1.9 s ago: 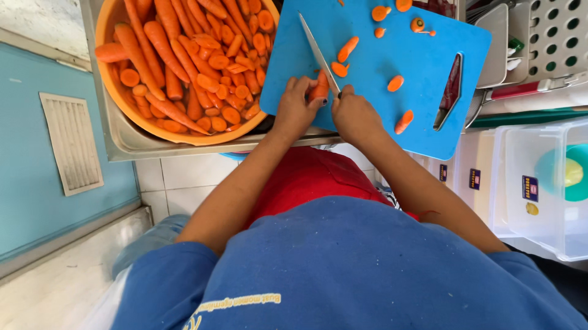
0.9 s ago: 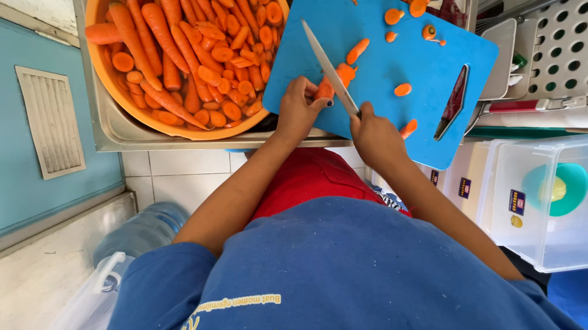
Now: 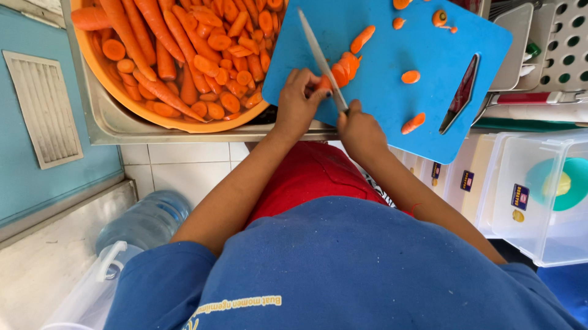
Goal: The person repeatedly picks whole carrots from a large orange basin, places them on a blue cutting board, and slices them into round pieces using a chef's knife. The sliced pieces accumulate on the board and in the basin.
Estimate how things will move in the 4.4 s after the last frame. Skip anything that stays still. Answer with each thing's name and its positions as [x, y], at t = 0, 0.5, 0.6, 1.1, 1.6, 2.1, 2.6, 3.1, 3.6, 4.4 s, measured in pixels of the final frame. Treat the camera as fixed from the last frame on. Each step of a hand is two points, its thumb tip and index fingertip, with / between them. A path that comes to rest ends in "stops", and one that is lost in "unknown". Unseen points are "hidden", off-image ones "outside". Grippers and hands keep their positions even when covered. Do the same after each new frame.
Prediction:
chef's knife with black handle: [330, 78] [340, 97] [339, 97] [328, 75] [336, 86] [331, 89] [343, 75] [422, 124] [362, 70] [258, 40]
short carrot: [326, 82] [334, 80] [333, 80] [333, 82] [336, 83] [337, 78] [353, 69] [364, 69] [344, 67] [244, 55]
left hand: [331, 90]/[319, 83] [331, 92]/[316, 86] [330, 92]/[316, 86] [323, 90]/[318, 84] [327, 94]/[320, 86] [325, 90]/[318, 87] [335, 86]/[332, 80] [383, 132]/[387, 72] [360, 107]/[361, 68] [192, 78]/[176, 68]
right hand: [341, 115]/[351, 115] [355, 132]/[365, 132] [354, 132]/[364, 133] [341, 109]/[351, 108] [351, 122]/[359, 122] [345, 123]/[355, 126] [352, 110]/[355, 115] [411, 157]/[415, 160] [362, 108]/[367, 106] [262, 67]/[270, 72]

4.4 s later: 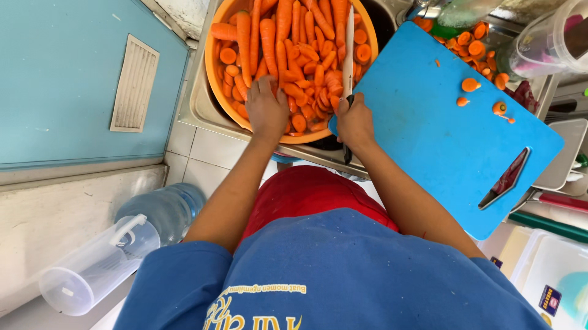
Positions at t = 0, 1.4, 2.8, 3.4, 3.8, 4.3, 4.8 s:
chef's knife with black handle: [348, 78] [448, 130] [414, 114] [411, 130] [410, 115] [403, 118] [396, 117]
tapered carrot: hidden [373, 83] [408, 119] [403, 124] [403, 124] [402, 127] [407, 128]
left hand: [281, 92]/[273, 81] [366, 110]/[366, 86] [397, 136]/[401, 115] [397, 135]/[394, 126] stops
right hand: [344, 99]/[347, 105] [441, 160]/[443, 150] [415, 147]/[423, 146] [416, 167]/[421, 166] [414, 151]/[422, 148] [408, 151]/[415, 147] [396, 150]/[403, 147]

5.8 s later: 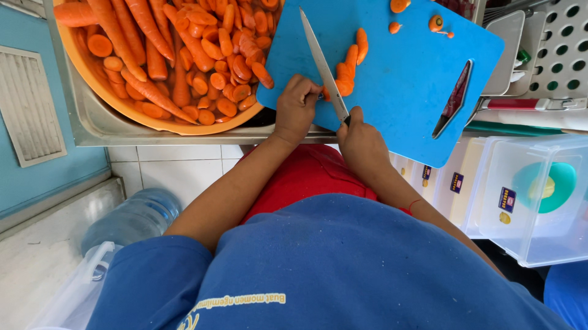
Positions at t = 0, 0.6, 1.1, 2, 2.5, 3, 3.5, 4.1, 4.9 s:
chef's knife with black handle: [333, 90] [357, 79] [383, 93] [411, 109] [397, 97] [384, 95] [381, 99] [382, 99] [381, 86]
tapered carrot: [342, 81] [343, 84] [362, 83] [354, 72] [258, 44] [237, 57] hidden hidden hidden
long slender carrot: [190, 40] [190, 40] [190, 40] [190, 40] [190, 40] hidden hidden hidden [317, 70]
left hand: [317, 88]/[318, 95] [333, 101]/[330, 87] [368, 107]/[358, 81] [364, 87]/[366, 76] [275, 58]/[274, 48] [170, 52]/[171, 48] [211, 64]/[216, 70] [242, 50]/[226, 57] [298, 98]/[305, 75]
right hand: [346, 126]/[350, 123] [361, 120]/[363, 122] [384, 126]/[376, 130] [406, 142]/[401, 141] [395, 133]/[388, 133] [382, 132]/[380, 134] [380, 134]/[377, 139] [382, 135]/[377, 136] [379, 123]/[381, 123]

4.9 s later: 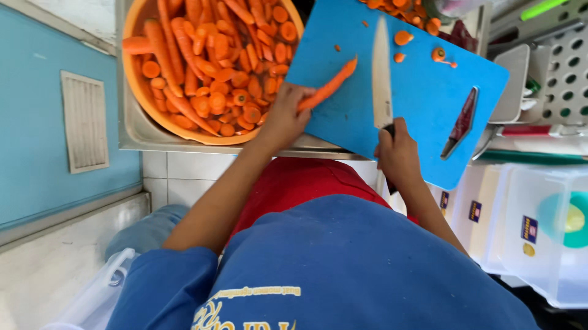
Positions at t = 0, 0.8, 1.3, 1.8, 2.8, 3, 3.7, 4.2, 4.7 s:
chef's knife with black handle: [383, 101] [382, 77] [398, 78] [392, 76] [419, 72] [422, 90] [372, 106] [354, 87] [349, 71]
long slender carrot: [327, 88] [337, 100] [337, 97] [336, 98] [328, 101] [328, 101] [341, 96] stops
left hand: [308, 109]/[314, 90] [325, 125]/[327, 103] [371, 80]/[378, 66] [371, 73]/[372, 69] [384, 79]/[391, 51] [389, 70]/[400, 61] [329, 122]/[338, 101] [330, 117]/[332, 99] [329, 120]/[331, 102]
right hand: [382, 134]/[384, 135] [383, 110]/[393, 111] [408, 109]/[415, 112] [404, 106]/[410, 108] [419, 100]/[414, 103] [421, 120]/[418, 124] [380, 135]/[383, 136] [358, 116]/[366, 117] [357, 100]/[365, 102]

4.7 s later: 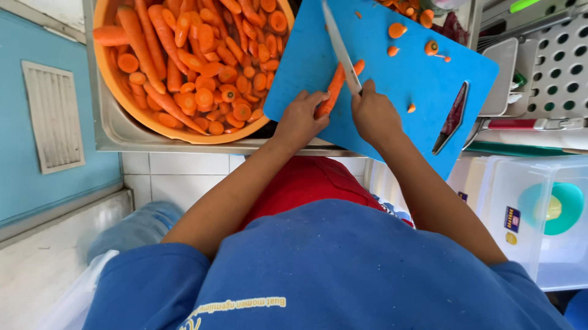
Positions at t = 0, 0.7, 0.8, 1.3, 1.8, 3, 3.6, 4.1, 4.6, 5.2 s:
chef's knife with black handle: [347, 66] [334, 74] [335, 67] [333, 80] [333, 84] [324, 100] [317, 96] [326, 101] [400, 133] [384, 124]
long slender carrot: [333, 90] [330, 96] [333, 95] [331, 96] [335, 88] [338, 87] [339, 85] [347, 82] [340, 86] [261, 58]
left hand: [326, 117]/[327, 98] [327, 110]/[327, 93] [327, 110]/[328, 93] [325, 111]/[322, 99] [326, 108]/[317, 101] [320, 113]/[314, 111] [316, 106]/[311, 107] [315, 110]/[309, 102] [404, 84]/[400, 50] [261, 74]/[266, 59]
right hand: [356, 96]/[363, 99] [344, 108]/[352, 107] [344, 96]/[353, 95] [345, 112]/[355, 112] [344, 116]/[354, 115] [338, 131]/[346, 130] [328, 126]/[338, 125] [337, 126]/[341, 126] [398, 162]/[391, 168] [385, 151]/[378, 155]

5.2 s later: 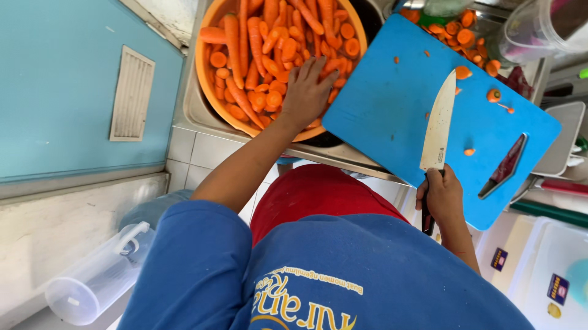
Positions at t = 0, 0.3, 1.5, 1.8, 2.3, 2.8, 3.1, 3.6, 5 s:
chef's knife with black handle: [435, 147] [418, 138] [416, 97] [406, 94] [398, 96] [394, 101] [386, 104] [380, 106] [386, 120]
long slender carrot: [329, 72] [314, 84] stops
long smooth carrot: [233, 50] [232, 37] [392, 117] [387, 120] [383, 116] [383, 117] [382, 118] [385, 118] [402, 109]
left hand: [328, 84]/[336, 72] [236, 32]/[216, 13] [380, 137]/[389, 115] [380, 136]/[388, 111] [382, 129]/[386, 106] [375, 126]/[375, 113] [378, 128]/[373, 119] [376, 128]/[369, 121] [371, 119]/[365, 108]
right hand: [433, 172]/[424, 175] [418, 164]/[415, 173] [418, 124]/[426, 125] [407, 120]/[412, 120] [404, 124]/[409, 126] [398, 130]/[408, 129] [387, 135]/[395, 135] [383, 133]/[392, 131] [389, 141]/[389, 150]

